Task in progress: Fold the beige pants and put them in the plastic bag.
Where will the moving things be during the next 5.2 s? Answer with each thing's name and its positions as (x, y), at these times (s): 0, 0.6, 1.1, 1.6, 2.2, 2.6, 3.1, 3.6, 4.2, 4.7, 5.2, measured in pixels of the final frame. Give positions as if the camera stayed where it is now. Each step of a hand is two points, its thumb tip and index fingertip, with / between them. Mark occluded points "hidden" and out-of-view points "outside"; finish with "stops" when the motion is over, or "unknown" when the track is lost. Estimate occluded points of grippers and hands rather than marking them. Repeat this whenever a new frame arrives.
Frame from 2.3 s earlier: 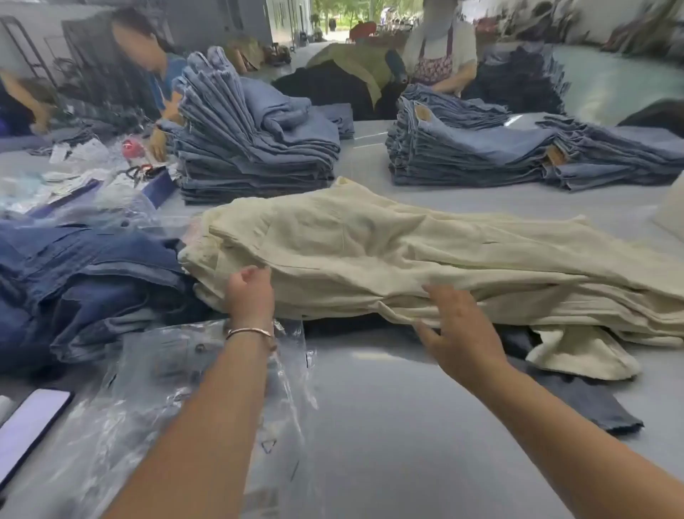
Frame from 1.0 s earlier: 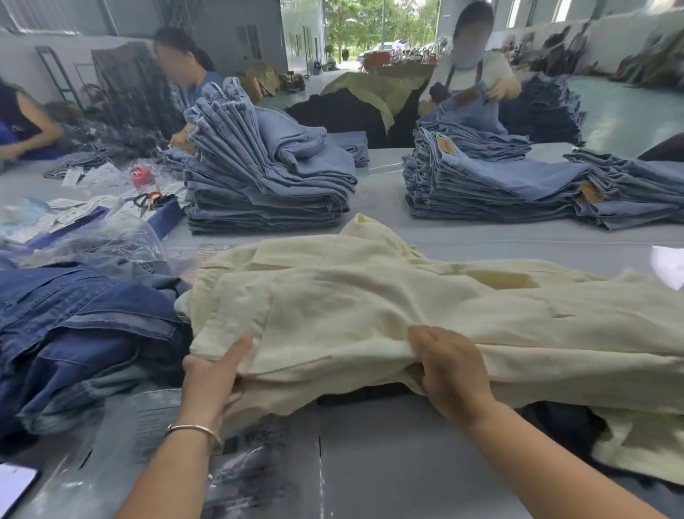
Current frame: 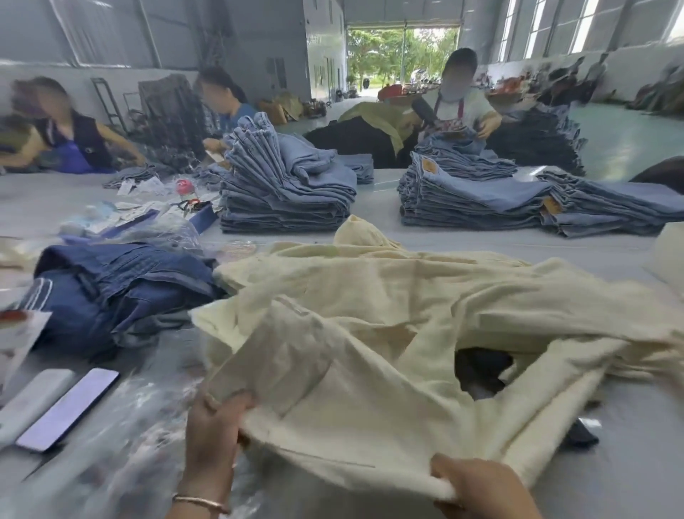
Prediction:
beige pants: (427, 428) (416, 504) (378, 481) (458, 328) (458, 328) (458, 328) (458, 328) (458, 328) (419, 484) (376, 456) (386, 448)
beige pants: (417, 300) (417, 300) (417, 300) (354, 322) (361, 277) (384, 243) (389, 265) (395, 275) stops
left hand: (255, 400)/(250, 385) outside (214, 424)/(209, 429) (260, 415)/(260, 412) (278, 345)/(283, 320) (254, 377)/(256, 367) (290, 289)/(296, 286) (317, 429)/(307, 423) outside/(313, 514) (191, 415)/(216, 391) outside/(255, 445)
right hand: (424, 463)/(427, 440) outside/(378, 462) outside/(301, 473) (327, 392)/(360, 397) (322, 284)/(316, 282) (325, 242)/(319, 249) (318, 274)/(306, 284) (425, 393)/(421, 378) (464, 491)/(468, 419) (419, 454)/(413, 443) (420, 446)/(406, 404)

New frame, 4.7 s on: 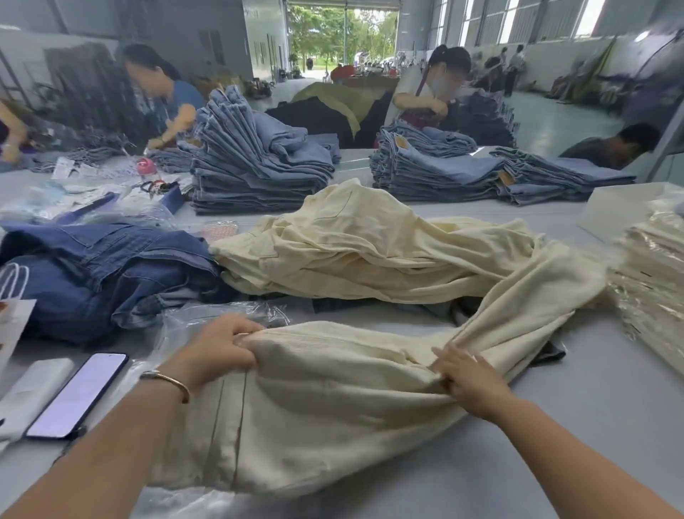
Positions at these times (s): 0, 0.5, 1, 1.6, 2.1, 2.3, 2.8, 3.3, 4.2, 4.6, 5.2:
beige pants: (411, 380) (410, 380) (409, 412) (386, 465) (399, 414) (397, 409) (432, 410) (352, 437) (396, 388) (380, 397) (382, 433)
left hand: (254, 362)/(266, 343) (311, 460)/(292, 396) (315, 449)/(296, 388) (308, 443)/(296, 394) (306, 434)/(293, 388) (298, 444)/(279, 403) (219, 447)/(198, 450) (145, 381)/(160, 386) (249, 398)/(249, 378) (201, 369)/(193, 382) (219, 445)/(218, 424)
right hand: (440, 378)/(431, 373) (434, 376)/(416, 346) (432, 380)/(436, 391) outside/(448, 485) (563, 398)/(567, 383) (546, 371)/(558, 361) (342, 496)/(336, 451) (341, 411)/(352, 418) (325, 466)/(329, 423) (347, 362)/(342, 358) (309, 456)/(312, 416)

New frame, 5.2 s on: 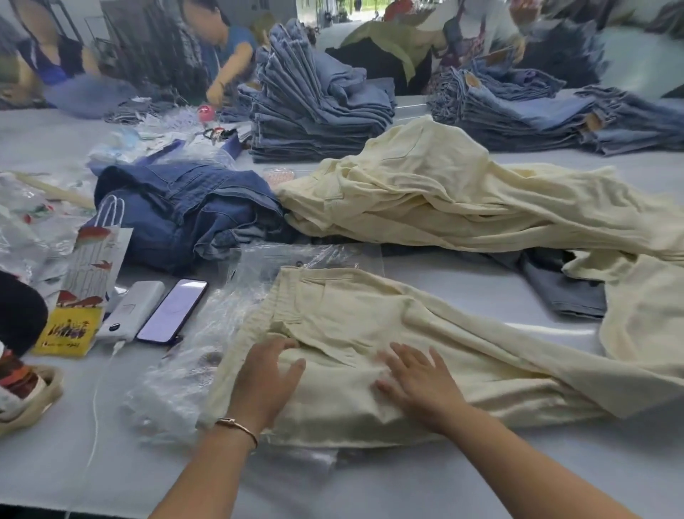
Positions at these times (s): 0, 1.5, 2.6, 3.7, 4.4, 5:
beige pants: (449, 364) (612, 340) (579, 336) (513, 346) (525, 349) (459, 348)
left hand: (300, 357)/(298, 340) outside/(677, 313) (568, 280)/(552, 276) (460, 265)/(453, 267) (442, 336)/(428, 333) (260, 334)/(244, 336)
right hand: (378, 376)/(378, 345) outside outside (648, 358)/(631, 318) (683, 322)/(646, 309) (402, 291)/(399, 250)

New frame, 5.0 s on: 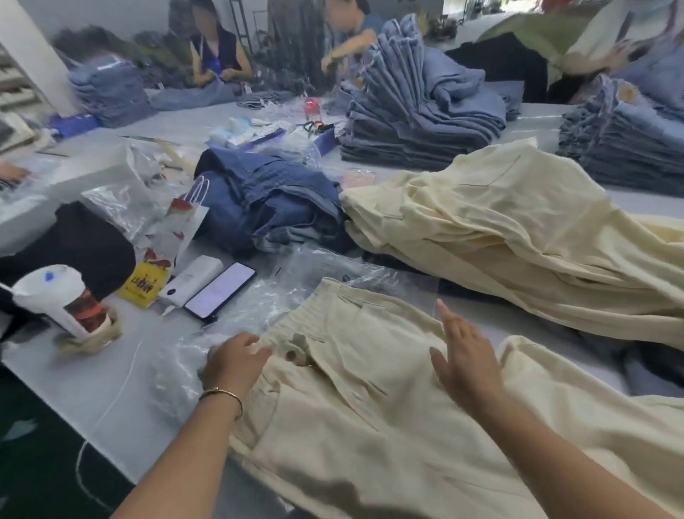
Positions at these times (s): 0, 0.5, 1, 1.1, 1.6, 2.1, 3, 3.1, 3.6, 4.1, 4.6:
beige pants: (481, 444) (416, 388) (394, 363) (399, 360) (403, 376) (444, 409) (517, 430) (529, 431) (533, 438) (469, 451) (422, 426)
left hand: (270, 343)/(258, 338) (279, 343)/(260, 337) (238, 322)/(232, 319) (247, 336)/(240, 337) (236, 354)/(205, 360) (248, 393)/(255, 386) (531, 504)/(559, 480) (535, 491)/(555, 482) (544, 451)/(578, 455) outside outside
right hand: (431, 346)/(442, 298) (399, 289)/(395, 288) (351, 266)/(362, 244) (331, 302)/(343, 280) (308, 381)/(317, 355) (326, 410)/(337, 384) outside outside outside outside outside

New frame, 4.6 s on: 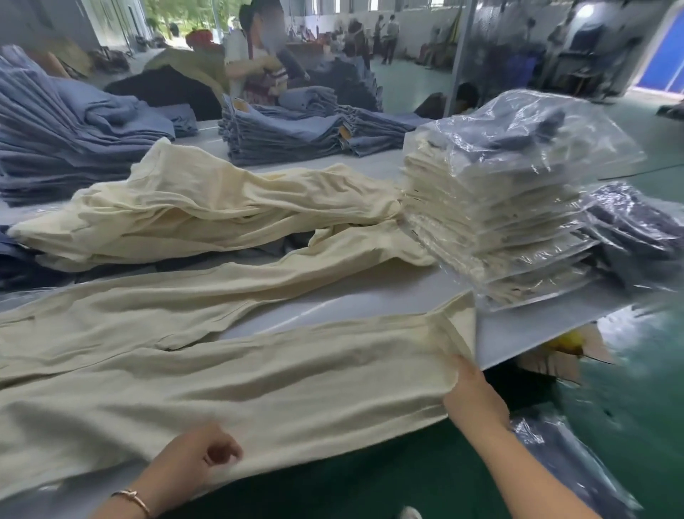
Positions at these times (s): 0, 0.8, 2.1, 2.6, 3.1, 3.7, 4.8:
beige pants: (192, 364) (254, 346) (254, 346) (254, 346) (232, 359) (215, 355) (273, 359)
left hand: (215, 458)/(238, 458) (277, 358)/(280, 346) (216, 352)/(206, 348) outside (5, 319)/outside outside outside
right hand: (460, 392)/(456, 353) (427, 332)/(436, 310) (370, 269)/(365, 271) (231, 295)/(218, 286) (182, 274)/(184, 263) (171, 239)/(180, 242) (183, 388)/(177, 374)

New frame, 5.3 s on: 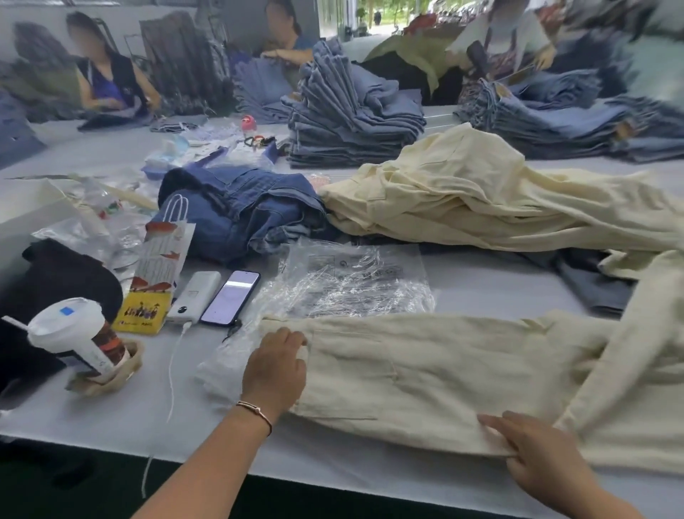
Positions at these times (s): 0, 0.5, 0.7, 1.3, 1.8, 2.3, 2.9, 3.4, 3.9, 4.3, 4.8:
beige pants: (513, 385) (486, 392) (486, 392) (532, 401) (538, 361) (531, 367) (552, 369) (557, 371) (557, 371) (589, 368) (570, 371)
left hand: (292, 359)/(303, 347) (438, 339)/(448, 319) (530, 330)/(531, 310) (677, 291)/(637, 285) outside outside outside (527, 308)/(513, 295) (522, 299)/(503, 285) (614, 331)/(573, 318) (659, 337)/(590, 343)
right hand: (508, 449)/(471, 407) (659, 401)/(655, 381) outside outside outside outside outside outside outside outside outside

